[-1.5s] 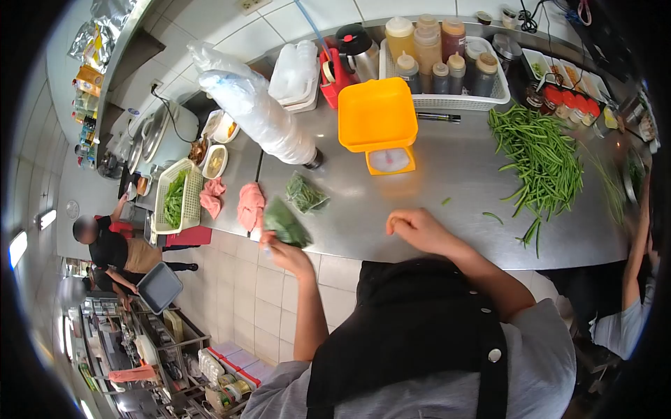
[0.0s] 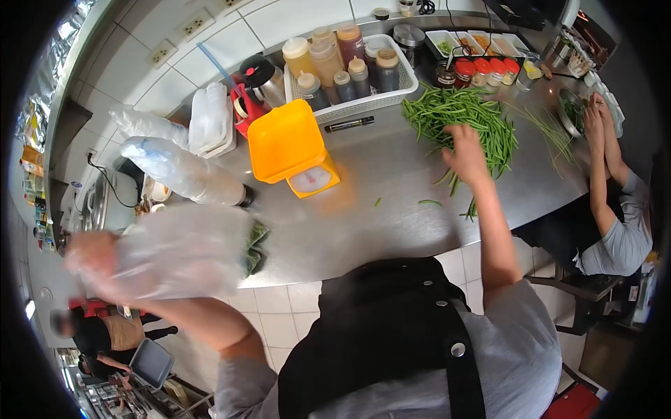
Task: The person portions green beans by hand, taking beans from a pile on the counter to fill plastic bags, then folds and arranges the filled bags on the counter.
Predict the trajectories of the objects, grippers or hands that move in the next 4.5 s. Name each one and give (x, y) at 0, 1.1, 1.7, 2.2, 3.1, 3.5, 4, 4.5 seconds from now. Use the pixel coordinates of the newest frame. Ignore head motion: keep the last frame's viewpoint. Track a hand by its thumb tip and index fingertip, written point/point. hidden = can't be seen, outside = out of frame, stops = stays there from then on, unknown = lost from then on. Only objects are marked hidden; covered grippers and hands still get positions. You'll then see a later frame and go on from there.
clear plastic bag: (183, 251) (312, 227) (307, 227) (303, 218) (324, 219) (328, 212) (294, 217) (308, 224)
handful of green beans: hidden (458, 111) (409, 158) (390, 163) (328, 203) (342, 199) hidden hidden
few green beans: hidden hidden hidden hidden (372, 168) (372, 168) (394, 164) (380, 147)
left hand: (68, 264)/(85, 277) (364, 250)/(361, 235) (333, 233)/(323, 224) (300, 230)/(301, 206) (372, 255)/(387, 213) (364, 246)/(363, 195) (286, 239)/(268, 184) (302, 246)/(294, 197)
right hand: (447, 151)/(448, 129) (443, 119)/(446, 112) (404, 156)/(411, 142) (379, 155)/(375, 152) (322, 214)/(323, 192) (333, 201)/(334, 182) (393, 143)/(397, 137) (377, 138)/(373, 134)

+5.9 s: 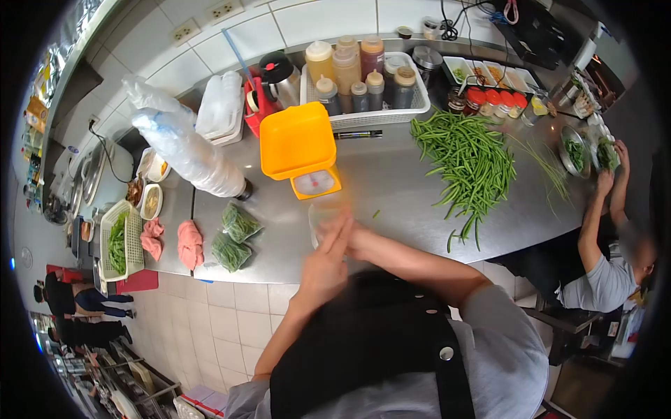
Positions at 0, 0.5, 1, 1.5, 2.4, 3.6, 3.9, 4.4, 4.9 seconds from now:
clear plastic bag: (326, 220) (338, 227) (329, 227) (307, 229) (309, 226) (322, 228) (323, 224) (309, 225) (325, 232)
handful of green beans: hidden hidden hidden (481, 166) (461, 159) (395, 204) (393, 209) (346, 231) (367, 246)
left hand: (333, 263)/(350, 215) (318, 246)/(318, 195) (309, 250)/(307, 197) (286, 251)/(277, 197) (293, 248)/(293, 198) (309, 250)/(313, 200) (311, 248)/(316, 199) (320, 243)/(316, 193) (349, 261)/(364, 221)
right hand: (319, 224)/(314, 226) (421, 160)/(415, 154) (465, 167)/(498, 161) (471, 167)/(490, 157) (446, 155)/(449, 152) (384, 190)/(378, 195) (382, 200)/(380, 204) (338, 240)/(334, 230) (349, 221)/(342, 224)

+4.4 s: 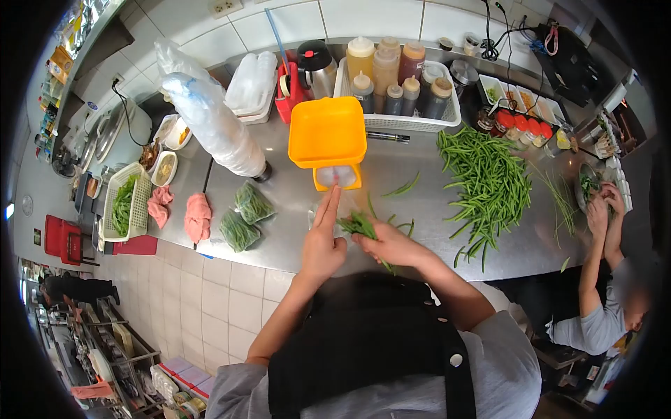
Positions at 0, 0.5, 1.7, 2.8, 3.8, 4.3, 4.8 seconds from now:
clear plastic bag: (329, 218) (343, 228) (335, 224) (332, 227) (319, 221) (332, 223) (354, 221)
handful of green beans: (363, 229) (380, 248) hidden hidden hidden hidden hidden
few green beans: (405, 225) (405, 225) (399, 238) hidden hidden hidden hidden
few green beans: (403, 188) (403, 188) (403, 188) (403, 188) (396, 214) (393, 223) (362, 217)
left hand: (336, 237)/(342, 188) (361, 260)/(384, 223) (319, 247)/(343, 209) (356, 263)/(379, 223) (320, 244)/(318, 193) (339, 247)/(342, 198) (352, 248)/(358, 203)
right hand: (354, 238)/(351, 227) (367, 220)/(359, 222) (394, 253)/(393, 215) (359, 223)/(356, 231) (362, 205)/(375, 193) (382, 224)/(377, 224) (350, 221)/(342, 215)

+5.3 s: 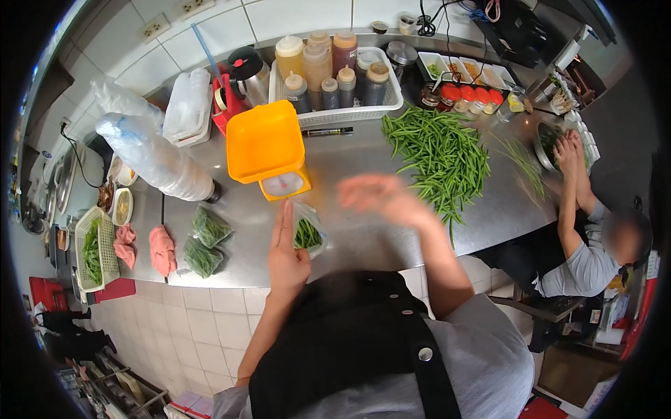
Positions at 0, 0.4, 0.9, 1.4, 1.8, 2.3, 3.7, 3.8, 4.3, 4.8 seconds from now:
clear plastic bag: (306, 229) (304, 232) (304, 235) (268, 232) (283, 233) (283, 233) (278, 233) (277, 234) (281, 242) (288, 241)
handful of green beans: hidden (474, 164) (480, 159) (417, 172) (364, 201) (360, 202) (373, 197) (354, 214) (341, 259) hidden
left hand: (295, 251)/(290, 202) (294, 253)/(284, 204) (294, 258)/(285, 208) (261, 250)/(240, 200) (279, 254)/(265, 204) (287, 256)/(275, 207) (284, 256)/(272, 207) (288, 258)/(275, 207) (315, 269)/(322, 226) (294, 259)/(286, 210)
right hand: (354, 201)/(341, 186) (459, 172)/(483, 159) (475, 168)/(488, 159) (417, 186)/(421, 165) (370, 222)/(373, 185) (365, 213)/(367, 195) (363, 173)/(357, 180) (340, 206)/(332, 209) (309, 234)/(301, 238) (278, 225)/(277, 208)

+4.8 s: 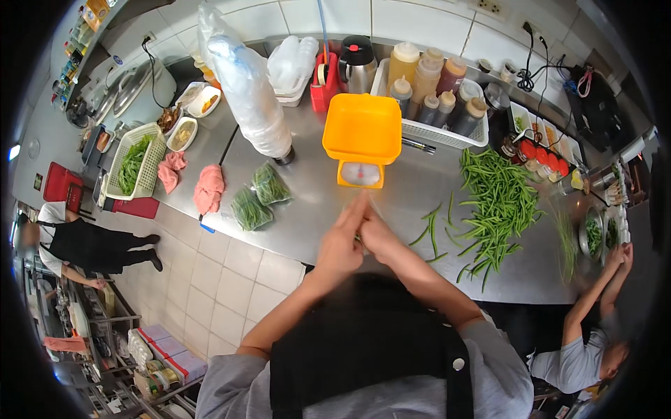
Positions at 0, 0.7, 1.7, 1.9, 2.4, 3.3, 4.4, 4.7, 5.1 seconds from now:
clear plastic bag: (356, 225) (365, 93) (373, 131) (366, 134) (368, 138) (375, 130) stops
single green bean: hidden hidden (432, 216) (456, 192) hidden hidden hidden hidden hidden
few green beans: (430, 229) (430, 229) (430, 229) (430, 229) (430, 229) (413, 235) (408, 241) (420, 260) (413, 249)
left hand: (354, 244)/(368, 196) (319, 88)/(359, 7) (340, 134)/(377, 116) (334, 134)/(366, 111) (342, 143)/(390, 104) (360, 144)/(379, 119) (357, 163)/(375, 138) (354, 166)/(372, 142) (360, 161)/(374, 138)
right hand: (348, 208)/(350, 192) (425, 225)/(426, 208) (435, 232)/(436, 223) (451, 206)/(446, 195) (364, 102)/(351, 94) (407, 246)/(413, 224) (406, 242)/(413, 232) (422, 263)/(422, 251) (415, 259)/(418, 251)

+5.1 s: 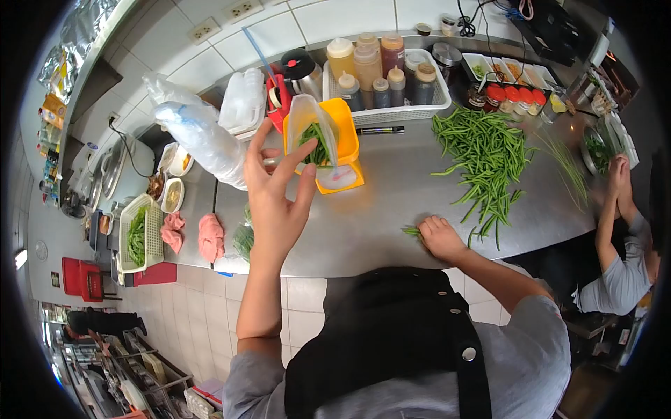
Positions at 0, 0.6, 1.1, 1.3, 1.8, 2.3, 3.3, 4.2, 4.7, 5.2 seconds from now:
clear plastic bag: (311, 135) (317, 135) (311, 143) (318, 146) (316, 148) (315, 149) (317, 151) (301, 153) (321, 156) (308, 133)
few green beans: (413, 231) (338, 182) (306, 157) hidden hidden hidden hidden hidden hidden hidden
single green bean: hidden hidden hidden hidden (442, 178) (369, 145) hidden hidden hidden hidden
few green beans: hidden hidden hidden hidden hidden hidden (476, 195) (299, 153) (330, 168) hidden
left hand: (308, 170)/(311, 145) (299, 180)/(306, 136) (296, 161)/(291, 116) (300, 163)/(301, 124) (307, 170)/(307, 138) (310, 168)/(308, 130) (331, 204)/(286, 136) (290, 167)/(290, 131) (305, 163)/(310, 132) (281, 150)/(297, 111)
right hand: (419, 240)/(419, 232) (305, 156)/(308, 166) (318, 146)/(305, 144) (387, 126)/(373, 122) (444, 188)/(443, 176) (379, 147)/(371, 138) (477, 202)/(470, 190) (314, 142)/(304, 134) (331, 159)/(332, 154) (350, 127)/(339, 118)

